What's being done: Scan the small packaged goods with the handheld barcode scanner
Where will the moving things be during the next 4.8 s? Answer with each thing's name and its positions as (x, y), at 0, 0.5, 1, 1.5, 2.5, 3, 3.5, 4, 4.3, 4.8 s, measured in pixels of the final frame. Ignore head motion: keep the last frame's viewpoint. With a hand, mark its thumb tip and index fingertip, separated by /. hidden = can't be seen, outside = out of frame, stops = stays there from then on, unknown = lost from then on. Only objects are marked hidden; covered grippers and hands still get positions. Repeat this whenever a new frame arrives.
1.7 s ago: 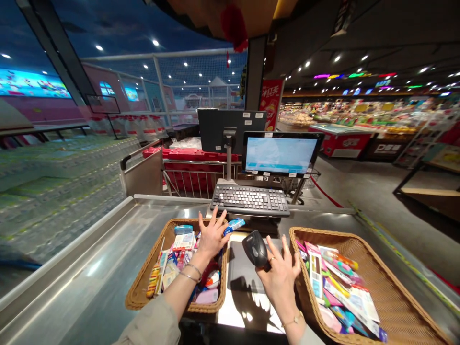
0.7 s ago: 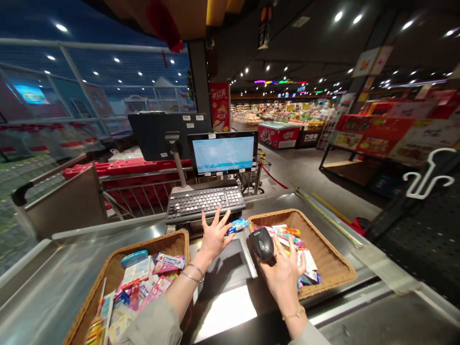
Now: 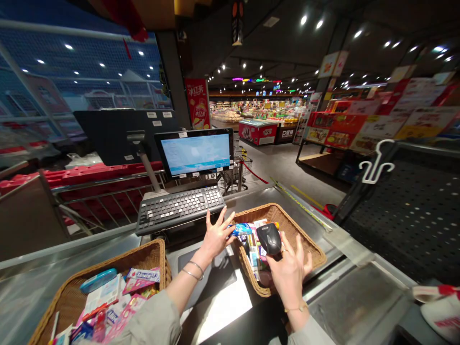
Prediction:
black handheld barcode scanner: (270, 240) (279, 239) (261, 236) (222, 241) (178, 266) (177, 267) (181, 265) (180, 265) (181, 265) (184, 263)
blue snack packet: (241, 229) (254, 236) (263, 252) (272, 270) stops
flat bright pink candy box: (126, 314) (126, 314) (126, 314) (126, 314) (126, 314) (126, 314) (126, 322) (111, 315) (111, 317) (124, 313)
left hand: (236, 235)/(237, 229) (249, 236)/(250, 221) (233, 234)/(232, 217) (196, 250)/(194, 232) (116, 316)/(118, 297) (121, 322)/(118, 320) (129, 315)/(123, 309) (107, 300)/(106, 311) (99, 309)/(102, 317) (114, 326)/(120, 291)
right hand: (270, 250)/(275, 239) (280, 249)/(284, 241) (262, 246)/(266, 237) (224, 252)/(226, 241) (183, 277)/(185, 273) (181, 280)/(184, 277) (185, 277)/(187, 273) (184, 278)/(186, 273) (185, 277)/(187, 272) (187, 275)/(189, 269)

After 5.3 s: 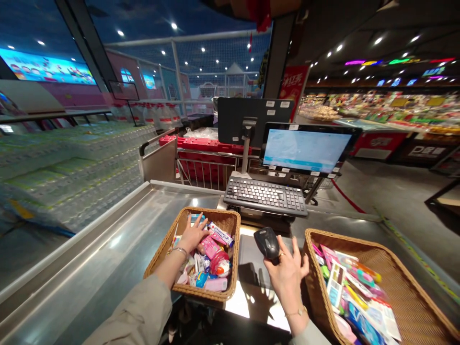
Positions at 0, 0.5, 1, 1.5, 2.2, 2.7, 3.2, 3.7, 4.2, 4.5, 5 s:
black handheld barcode scanner: (267, 243) (264, 241) (261, 242) (259, 243) (256, 246) (255, 247) (267, 245) (291, 248) (322, 262) (343, 271) (377, 290)
flat bright pink candy box: (211, 247) (209, 244) (216, 232) (226, 228) (232, 227) (231, 226) (239, 225) (257, 225) (282, 231) (297, 238) (321, 252)
left hand: (208, 250)/(211, 234) (205, 249)/(208, 233) (214, 239)/(211, 224) (221, 233)/(219, 220) (227, 231)/(225, 219) (226, 231)/(225, 218) (235, 231)/(232, 217) (252, 231)/(252, 216) (279, 237)/(280, 220) (294, 243)/(297, 225) (316, 254)/(325, 236)
right hand: (270, 256)/(269, 252) (268, 254)/(268, 250) (266, 255)/(263, 248) (267, 257)/(263, 248) (266, 260)/(260, 250) (264, 261)/(259, 253) (275, 260)/(271, 247) (296, 265)/(295, 253) (324, 275)/(328, 266) (342, 283)/(350, 274) (378, 305)/(386, 296)

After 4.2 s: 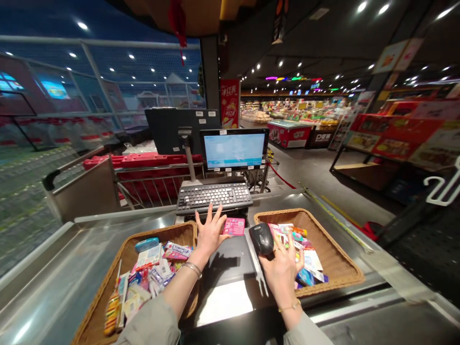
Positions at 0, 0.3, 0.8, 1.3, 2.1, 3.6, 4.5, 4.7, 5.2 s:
black handheld barcode scanner: (262, 240) (275, 240) (295, 244) (317, 251) (267, 236) (205, 259) stops
flat bright pink candy box: (234, 226) (247, 227) (265, 232) (286, 248) (310, 261) stops
round cup with red-pink lid: (181, 284) (181, 284) (181, 284) (181, 284) (181, 284) (182, 282) (164, 270) stops
left hand: (229, 232)/(227, 217) (242, 232)/(241, 216) (259, 235)/(262, 218) (281, 247)/(290, 230) (242, 241)/(239, 218) (183, 277)/(179, 274) (161, 260)/(155, 270) (154, 259)/(149, 270) (161, 260)/(152, 249)
right hand: (263, 249)/(266, 241) (275, 250)/(280, 241) (296, 255)/(300, 246) (316, 262)/(320, 256) (266, 245)/(269, 239) (213, 268)/(210, 265) stops

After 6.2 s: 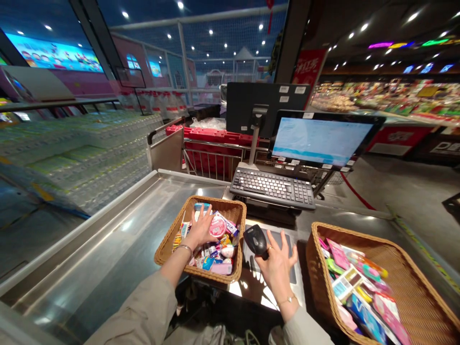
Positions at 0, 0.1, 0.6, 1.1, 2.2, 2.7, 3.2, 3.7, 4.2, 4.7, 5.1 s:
black handheld barcode scanner: (255, 241) (255, 240) (257, 238) (258, 236) (256, 239) (257, 240) (269, 240) (294, 247) (327, 259) (362, 276) (395, 293)
round cup with red-pink lid: (217, 226) (218, 225) (230, 214) (240, 212) (244, 213) (245, 212) (253, 213) (273, 216) (298, 223) (325, 233) (344, 244)
left hand: (217, 242)/(215, 217) (219, 239)/(216, 214) (232, 227)/(226, 203) (243, 225)/(235, 200) (245, 223)/(240, 200) (248, 223)/(240, 200) (256, 222)/(249, 199) (276, 226)/(270, 201) (301, 236)/(297, 207) (327, 246)/(326, 216) (344, 258)/(347, 226)
right hand: (262, 253)/(260, 251) (262, 253)/(260, 250) (264, 251)/(262, 246) (267, 251)/(262, 243) (264, 253)/(261, 244) (267, 254)/(261, 244) (277, 255)/(274, 240) (303, 264)/(299, 250) (332, 276)/(334, 264) (358, 286)/(371, 279) (395, 308)/(405, 299)

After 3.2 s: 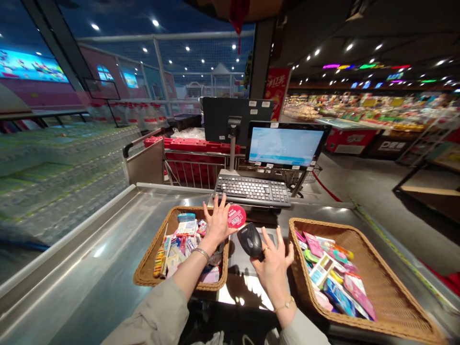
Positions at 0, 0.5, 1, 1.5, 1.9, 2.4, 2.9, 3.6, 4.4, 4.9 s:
black handheld barcode scanner: (250, 241) (273, 243) (300, 249) (328, 259) (352, 268) (374, 282) (336, 260) (270, 235) (252, 236) (252, 238)
round cup with red-pink lid: (236, 217) (254, 218) (276, 221) (297, 227) (313, 234) (336, 252) (334, 258) (332, 268) stops
left hand: (238, 225)/(230, 204) (256, 226)/(250, 204) (279, 232)/(273, 206) (300, 238)/(297, 212) (315, 246)/(314, 218) (325, 255)/(342, 236) (300, 239)/(304, 218) (238, 230)/(237, 212) (213, 247)/(215, 232) (210, 273)/(207, 263)
right hand: (258, 254)/(255, 240) (280, 258)/(277, 246) (305, 264)/(305, 253) (325, 268)/(334, 260) (353, 281)/(360, 272) (374, 294)/(384, 289) (335, 270)/(344, 262) (274, 248)/(275, 243) (256, 249)/(256, 243) (255, 250)/(256, 246)

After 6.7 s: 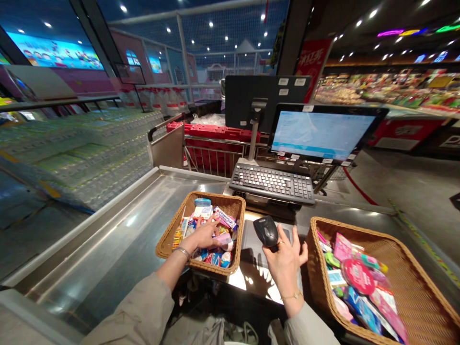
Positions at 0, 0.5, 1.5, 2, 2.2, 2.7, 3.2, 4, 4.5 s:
black handheld barcode scanner: (266, 232) (267, 232) (266, 233) (263, 232) (262, 233) (261, 233) (259, 232) (286, 234) (311, 243)
small pale pink pack: (222, 240) (214, 232) (217, 223) (232, 215) (235, 215) (241, 214) (242, 213) (261, 212) (281, 215)
left hand: (219, 246)/(217, 241) (212, 234)/(209, 231) (214, 226)/(216, 221) (226, 220)/(228, 212) (231, 220)/(233, 212) (236, 219)/(238, 211) (237, 218)/(239, 211) (255, 216)/(258, 208) (276, 220)/(278, 211)
right hand: (269, 244)/(269, 241) (269, 245)/(270, 242) (270, 246)/(270, 241) (269, 245)/(268, 240) (268, 246)/(267, 240) (267, 247)/(266, 240) (267, 246)/(264, 238) (291, 249)/(290, 242) (313, 256)/(314, 249)

